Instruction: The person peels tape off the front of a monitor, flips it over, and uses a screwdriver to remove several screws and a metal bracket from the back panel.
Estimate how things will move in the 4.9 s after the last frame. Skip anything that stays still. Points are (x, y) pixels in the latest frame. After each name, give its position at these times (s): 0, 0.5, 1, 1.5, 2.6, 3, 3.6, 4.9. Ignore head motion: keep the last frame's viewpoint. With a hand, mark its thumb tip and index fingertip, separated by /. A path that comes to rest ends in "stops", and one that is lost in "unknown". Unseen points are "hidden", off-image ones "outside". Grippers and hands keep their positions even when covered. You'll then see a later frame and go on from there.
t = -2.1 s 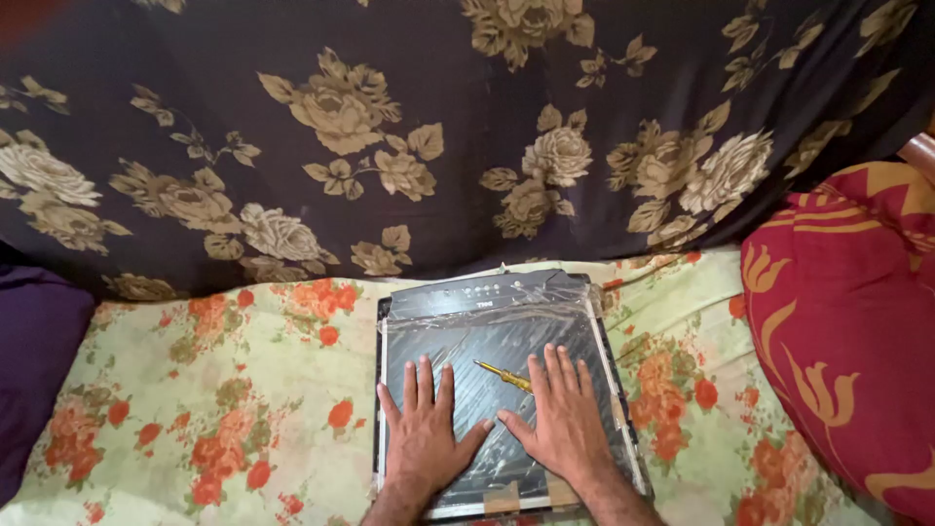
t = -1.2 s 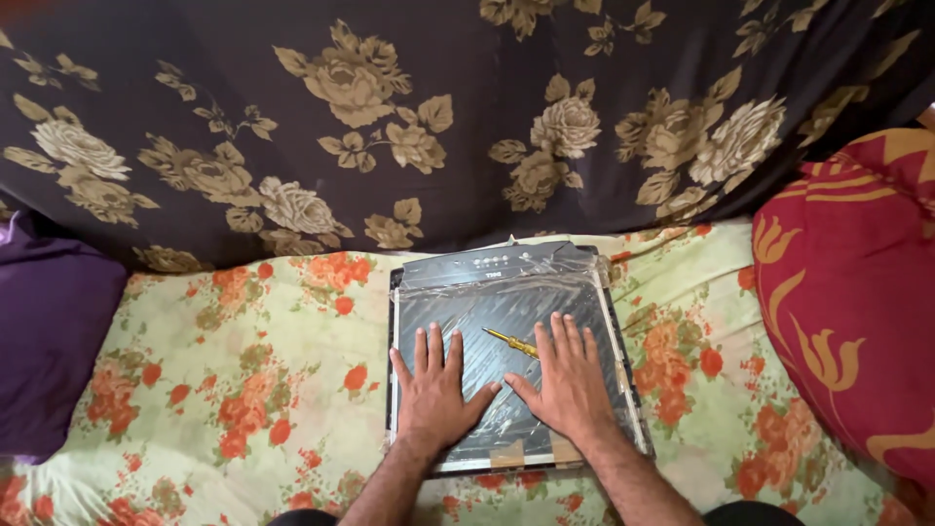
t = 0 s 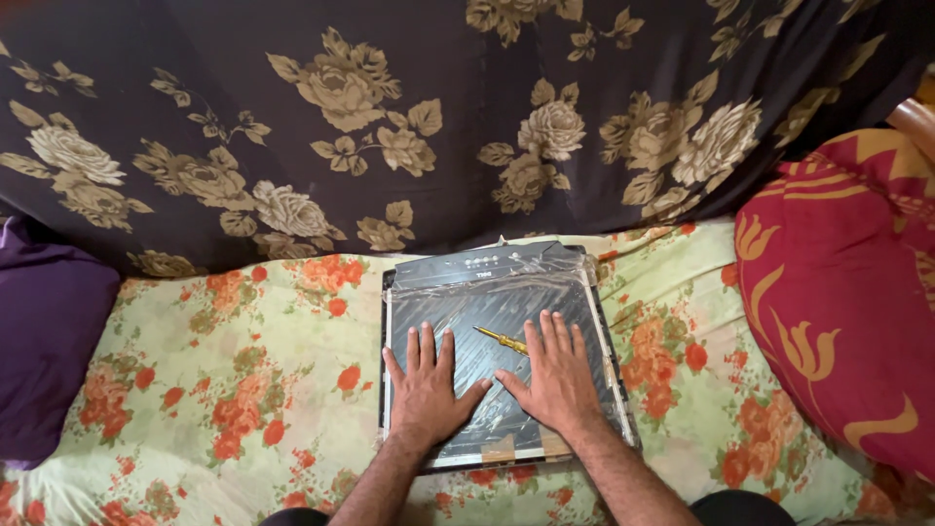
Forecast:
yellow screwdriver: (507, 340) (507, 340) (507, 340) (506, 341) (641, 340) (637, 349) (567, 401) hidden
left hand: (487, 381)/(442, 330) (487, 382)/(443, 331) (489, 382)/(443, 332) (489, 385)/(444, 333) (388, 375)/(385, 379) (387, 377)/(382, 382) (444, 427)/(434, 402) (495, 456)/(495, 425)
right hand: (498, 372)/(533, 321) (499, 373)/(533, 322) (499, 373)/(534, 322) (509, 361)/(524, 328) (611, 353)/(622, 358) (618, 370)/(622, 370) (568, 420)/(576, 411) (539, 515)/(543, 510)

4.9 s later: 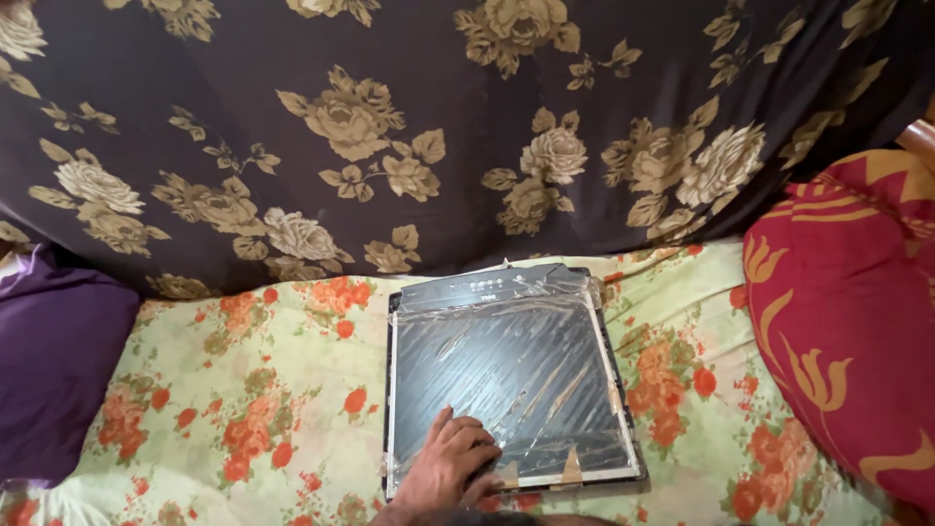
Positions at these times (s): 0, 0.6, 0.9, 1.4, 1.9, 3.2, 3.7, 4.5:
black Dell monitor: (507, 378) (507, 378) (507, 378) (507, 378) (507, 378) (507, 374) (498, 335) (501, 332)
yellow screwdriver: hidden (541, 468) (536, 457) (623, 376) (604, 396) (624, 349) (629, 318) hidden
piece of brown tape: hidden (514, 472) (503, 464) (318, 443) (156, 425) hidden hidden hidden
left hand: (495, 480)/(496, 448) (501, 481)/(509, 460) (494, 464)/(492, 459) (190, 412)/(162, 404) (162, 419)/(168, 434) (382, 373)/(380, 386) (403, 355)/(392, 353) (392, 361)/(387, 345)
right hand: outside (521, 494)/(521, 489) (513, 481)/(518, 482) (590, 383)/(589, 386) (578, 404)/(578, 406) (597, 351)/(618, 350) (600, 324)/(608, 317) (627, 328)/(630, 316)

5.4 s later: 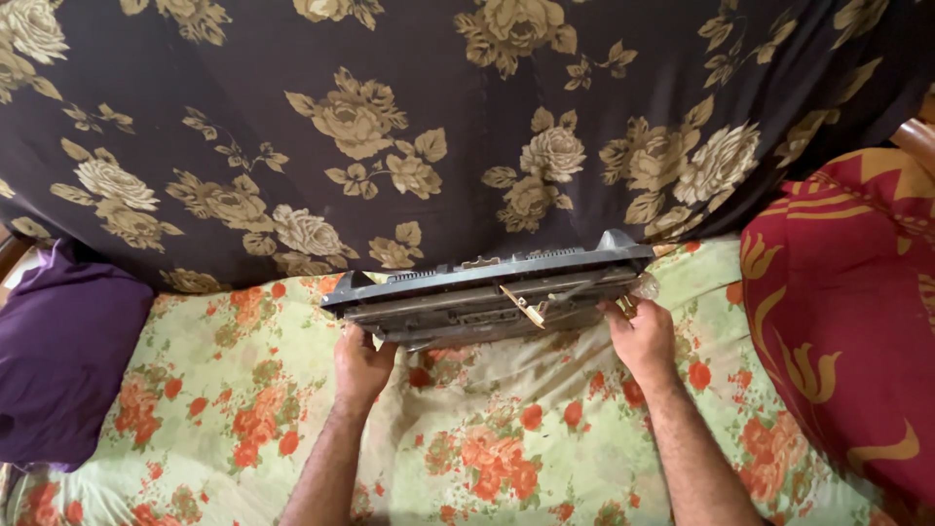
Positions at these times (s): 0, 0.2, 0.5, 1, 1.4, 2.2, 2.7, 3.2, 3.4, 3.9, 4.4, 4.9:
black Dell monitor: (489, 297) (488, 295) (488, 294) (488, 300) (489, 303) (497, 344) (516, 418) (519, 419) (517, 417) (517, 419) (513, 410) (508, 376)
left hand: (394, 335)/(384, 321) (395, 335)/(385, 321) (394, 335)/(384, 319) (387, 328)/(347, 313) (395, 337)/(339, 315) (392, 397)/(349, 374) (379, 493)/(360, 500) (378, 515)/(369, 513) (378, 514)/(370, 508) (379, 521)/(375, 515) (371, 521)/(359, 511) (402, 470)/(391, 473)
right hand: (605, 305)/(607, 298) (603, 304)/(606, 297) (603, 303)/(609, 295) (615, 313)/(618, 312) (616, 313)/(620, 301) (677, 339)/(662, 327) (647, 360)/(636, 398) (610, 378)/(623, 410) (611, 376)/(617, 403) (611, 373)/(618, 402) (621, 360)/(616, 384) (592, 335)/(604, 351)

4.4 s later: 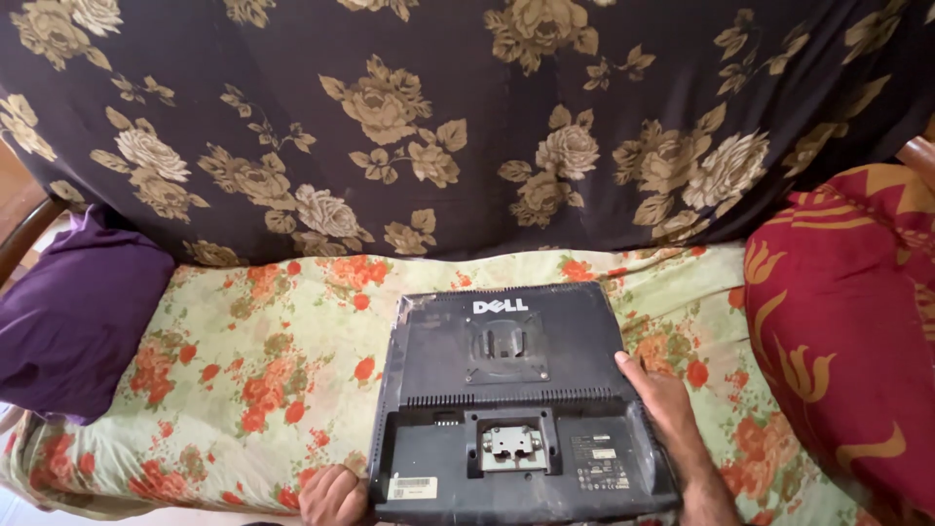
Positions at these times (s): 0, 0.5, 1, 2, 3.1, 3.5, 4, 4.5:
black Dell monitor: (514, 397) (511, 368) (508, 379) stops
yellow screwdriver: hidden hidden hidden (522, 373) (497, 372) (498, 372) (550, 338) (548, 338)
left hand: (371, 495)/(360, 483) (402, 451)/(391, 452) (411, 463)/(392, 458) (442, 372)/(449, 364) (460, 381)/(465, 373) (463, 381)/(462, 373) (276, 367)/(283, 378) (280, 438)/(278, 446)
right hand: (622, 358)/(616, 382) (596, 334)/(606, 351) (595, 344)/(598, 372) (510, 375)/(517, 364) (481, 379)/(486, 376) (483, 378)/(486, 366) (537, 344)/(536, 338) (535, 345)/(536, 343)

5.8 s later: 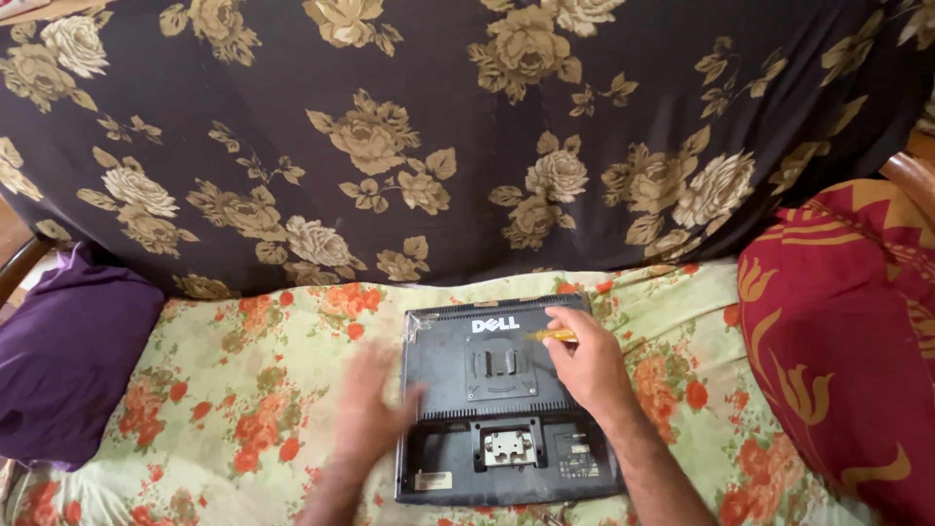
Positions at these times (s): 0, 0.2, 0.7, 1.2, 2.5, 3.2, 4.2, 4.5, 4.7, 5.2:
yellow screwdriver: (557, 335) (559, 344) (534, 374) (534, 371) (529, 373) (526, 375) (527, 375) (532, 374) (533, 373) hidden
left hand: (415, 396)/(385, 356) (491, 417)/(467, 368) (496, 418)/(473, 372) stops
right hand: (547, 342)/(549, 313) (545, 355)/(552, 330) (519, 384)/(532, 357) (516, 381)/(532, 354) (513, 380)/(526, 357) (516, 378)/(521, 358) (515, 379)/(522, 362) (520, 377)/(523, 359) stops

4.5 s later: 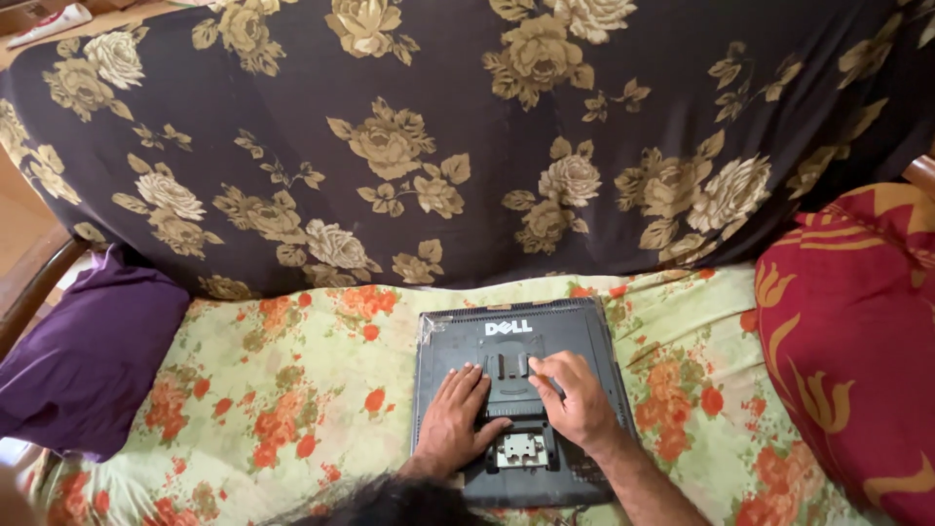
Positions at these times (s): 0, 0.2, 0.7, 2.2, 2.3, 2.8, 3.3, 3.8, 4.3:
yellow screwdriver: (544, 378) (544, 377) hidden hidden hidden hidden hidden hidden (520, 383)
left hand: (507, 422)/(483, 376) (507, 422)/(482, 376) (507, 423)/(483, 377) (474, 426)/(454, 356) (475, 426)/(454, 357) (474, 428)/(454, 358) (473, 428)/(455, 357) (507, 412)/(496, 370) (534, 401)/(538, 371)

